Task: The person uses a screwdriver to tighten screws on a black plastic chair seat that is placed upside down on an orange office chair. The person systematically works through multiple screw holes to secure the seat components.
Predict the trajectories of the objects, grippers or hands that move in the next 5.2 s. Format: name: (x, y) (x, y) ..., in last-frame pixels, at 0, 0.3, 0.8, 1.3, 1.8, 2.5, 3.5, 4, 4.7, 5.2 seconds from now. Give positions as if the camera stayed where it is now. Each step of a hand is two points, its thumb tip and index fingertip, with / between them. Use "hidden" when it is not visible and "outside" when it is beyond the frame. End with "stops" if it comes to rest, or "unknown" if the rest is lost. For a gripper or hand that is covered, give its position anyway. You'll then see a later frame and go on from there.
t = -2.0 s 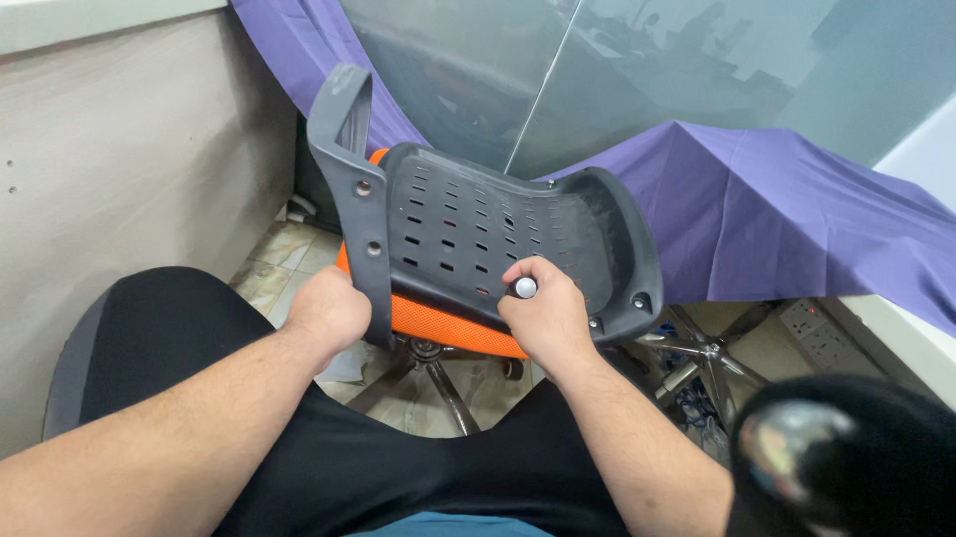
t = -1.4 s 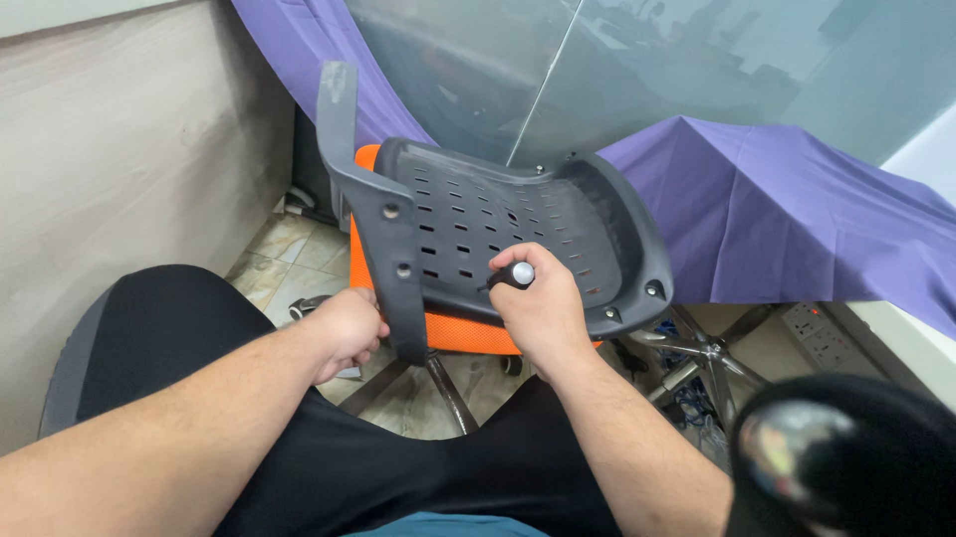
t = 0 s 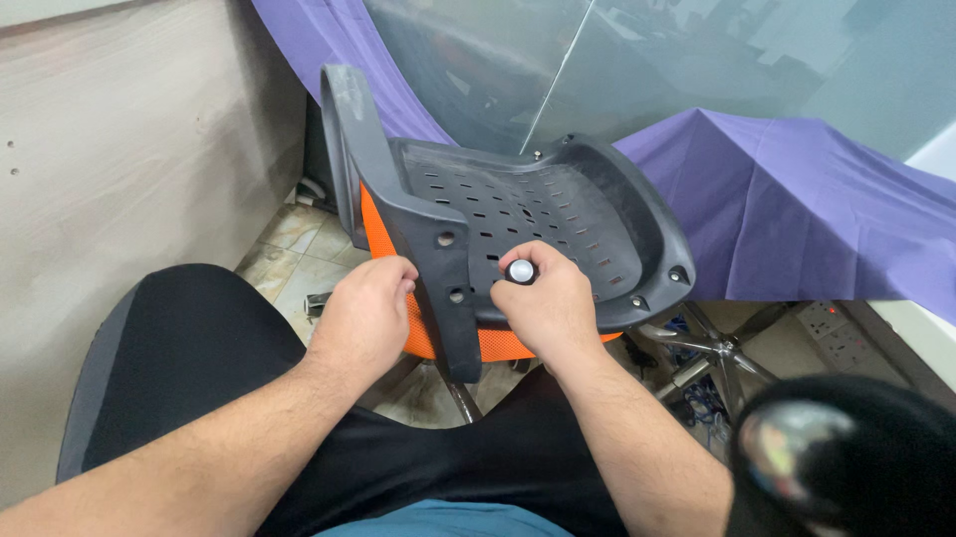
black and red screwdriver: (520, 272) (515, 270) (521, 273) (532, 263) (532, 252) (546, 254) (534, 272) (535, 268) (518, 281) (514, 273)
small silver screw: hidden hidden hidden (436, 249) (436, 237) (444, 240) (436, 228) (434, 227) hidden hidden
left hand: (405, 282)/(408, 279) (401, 285)/(422, 246) (428, 271)/(452, 253) (430, 255)/(437, 242) (430, 238)/(440, 225) (429, 242)/(435, 230) (426, 235)/(430, 226) (430, 233)/(421, 228) (424, 243)/(420, 232) (417, 223)/(416, 209)
right hand: (503, 289)/(503, 272) (498, 288)/(501, 271) (503, 288)/(502, 267) (515, 269)/(516, 248) (529, 263)/(531, 232) (551, 265)/(560, 231) (530, 286)/(549, 253) (537, 280)/(570, 258) (524, 292)/(556, 282) (526, 282)/(552, 274)

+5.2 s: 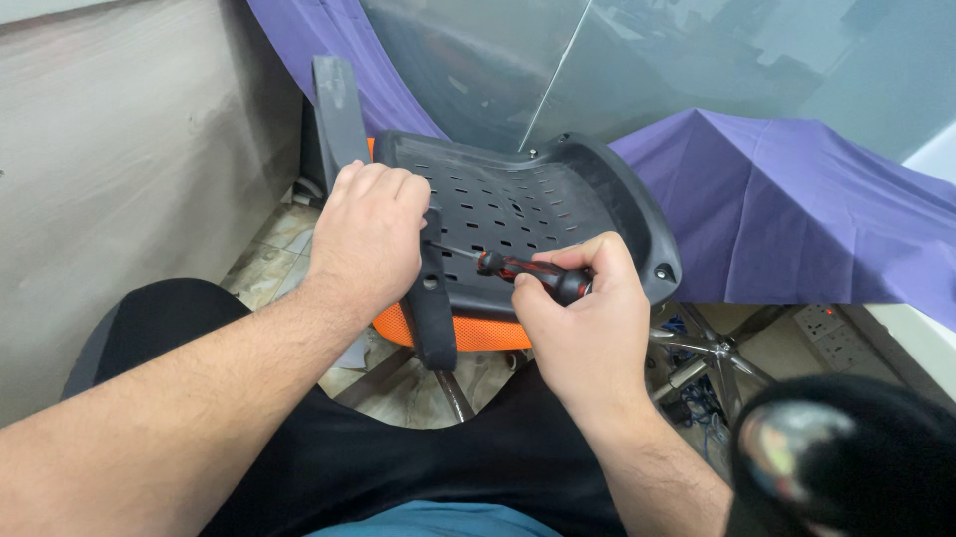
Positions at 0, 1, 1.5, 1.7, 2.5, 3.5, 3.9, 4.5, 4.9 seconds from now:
black and red screwdriver: (514, 268) (550, 291) (549, 292) (547, 295) (565, 288) (531, 284) (526, 281) (520, 283) (513, 281)
black perforated plastic chair seat: (517, 219) (506, 214) (492, 208) (481, 214) (458, 219) (426, 226) stops
orange office chair with grey armrest: (427, 325) (358, 281) (323, 257) (313, 255) (333, 262) (305, 263) stops
left hand: (416, 220)/(416, 206) (433, 318)/(461, 275) (397, 274)/(415, 258) (393, 277)/(396, 256) (421, 315)/(435, 272) (453, 345)/(458, 332) (463, 334)/(454, 332) (459, 345)/(457, 343) (465, 346)/(459, 346)
right hand: (525, 278)/(552, 269) (550, 296)/(573, 287) (551, 299)/(572, 287) (549, 298)/(567, 282) (570, 298)/(585, 273) (548, 262)/(560, 249) (543, 259)/(555, 246) (538, 259)/(550, 246) (524, 260)/(539, 243)

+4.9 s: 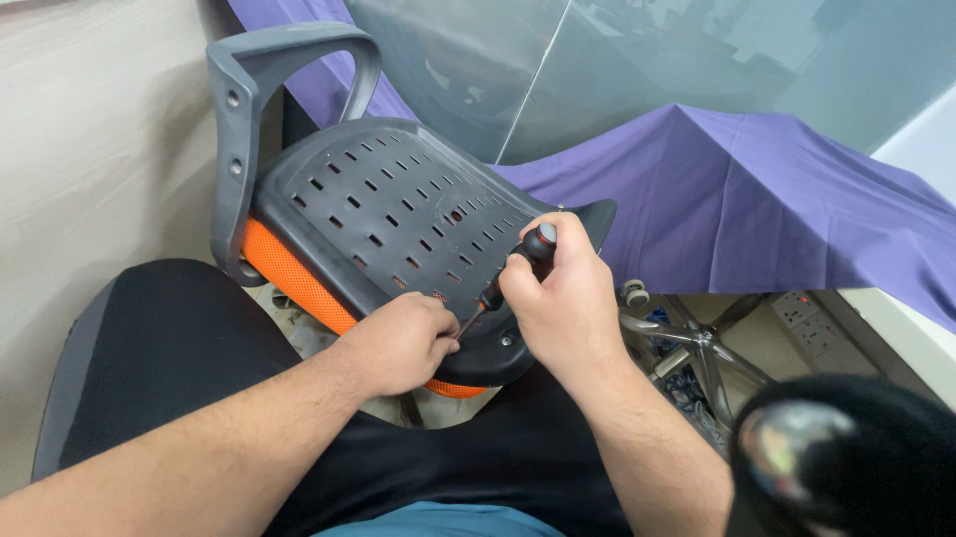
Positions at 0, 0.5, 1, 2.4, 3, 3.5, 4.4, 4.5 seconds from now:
black and red screwdriver: (503, 280) (500, 282) (500, 283) (491, 290) (493, 284) (487, 283) (471, 256) (470, 257)
small silver screw: (454, 339) (456, 340) (456, 339) (434, 339) (434, 340) (432, 342) hidden hidden
left hand: (456, 345)/(449, 346) (456, 348)/(449, 346) (456, 344)/(449, 343) (426, 330)/(428, 331) (431, 336)/(429, 336) (427, 338)/(425, 337) (471, 294)/(458, 279) (468, 283)/(471, 272)
right hand: (514, 259)/(528, 242) (512, 260)/(527, 240) (509, 261)/(523, 240) (507, 272)/(520, 251) (510, 261)/(520, 244) (503, 258)/(514, 241) (489, 225)/(473, 193) (491, 225)/(471, 191)

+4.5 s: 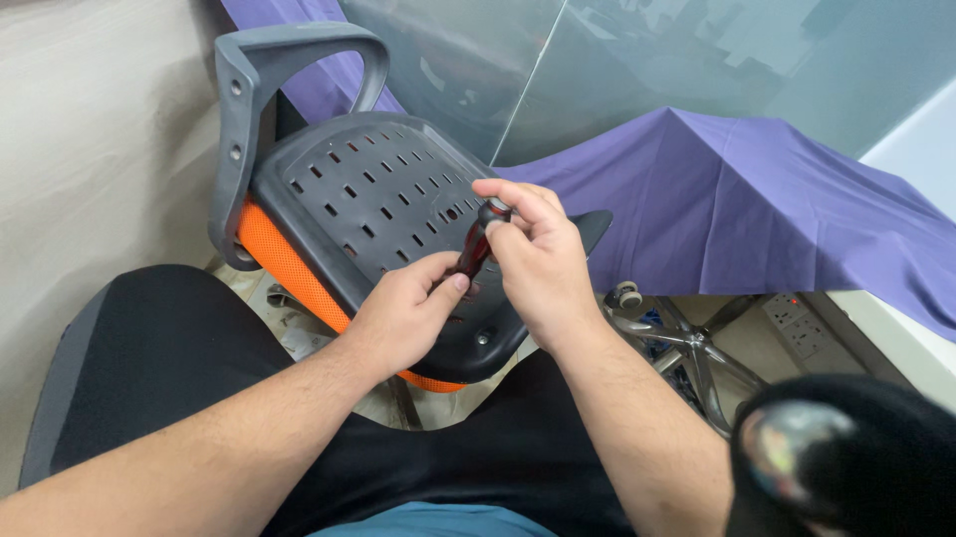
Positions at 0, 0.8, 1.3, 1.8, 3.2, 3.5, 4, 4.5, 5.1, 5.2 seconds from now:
left hand: (470, 279)/(474, 269) (477, 292)/(476, 279) (478, 290)/(475, 278) (480, 290)/(479, 279) (456, 329)/(451, 313) (434, 342)/(441, 332) (435, 341)/(439, 331) (462, 292)/(477, 277) (479, 299)/(478, 285) (482, 294)/(481, 281)
right hand: (494, 221)/(475, 189) (506, 212)/(487, 190) (514, 212)/(511, 181) (521, 205)/(499, 190) (508, 207)/(493, 190) (509, 210)/(493, 193) (523, 214)/(504, 193) (514, 207)/(496, 193) (511, 208)/(491, 195) (513, 210)/(497, 188)

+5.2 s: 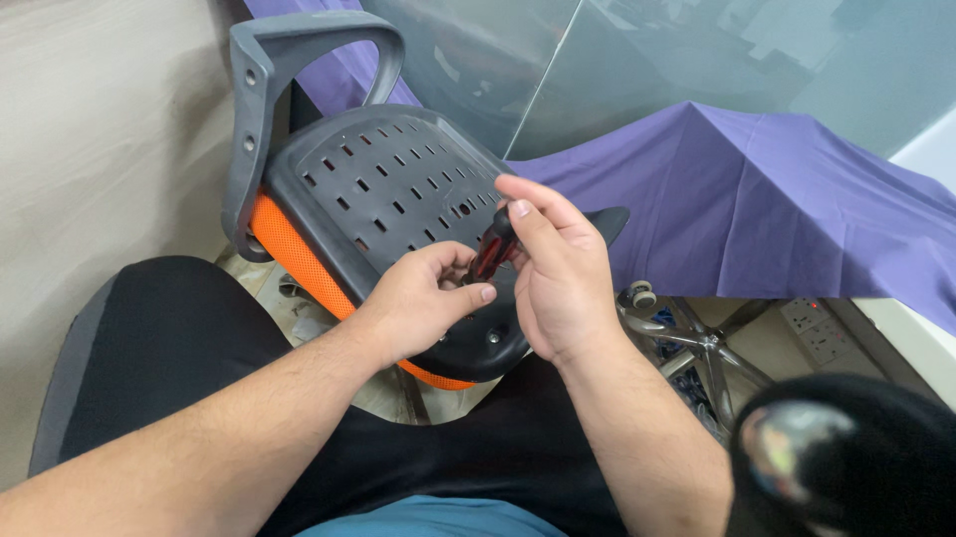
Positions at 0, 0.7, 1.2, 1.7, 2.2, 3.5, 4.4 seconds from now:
left hand: (491, 291)/(492, 278) (476, 317)/(478, 301) (442, 340)/(453, 321) (440, 339)/(445, 319) (442, 337)/(452, 318) (440, 341)/(448, 322) (478, 300)/(488, 272)
right hand: (526, 207)/(509, 184) (532, 209)/(517, 193) (531, 209)/(513, 195) (544, 216)/(527, 188) (543, 206)/(519, 190) (533, 215)/(509, 191) (542, 213)/(516, 193)

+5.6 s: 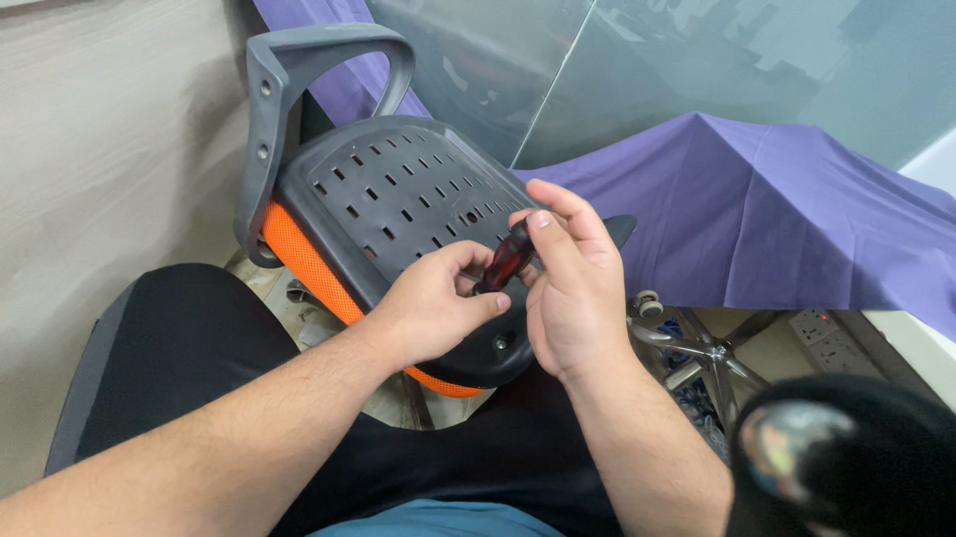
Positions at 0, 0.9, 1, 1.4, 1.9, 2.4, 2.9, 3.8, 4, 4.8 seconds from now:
left hand: (501, 303)/(498, 277) (441, 342)/(454, 323) (443, 344)/(451, 322) (446, 347)/(455, 319) (446, 342)/(450, 316) (443, 341)/(455, 314) (444, 344)/(447, 318) (510, 281)/(524, 253) (517, 285)/(519, 264) (516, 285)/(514, 265)

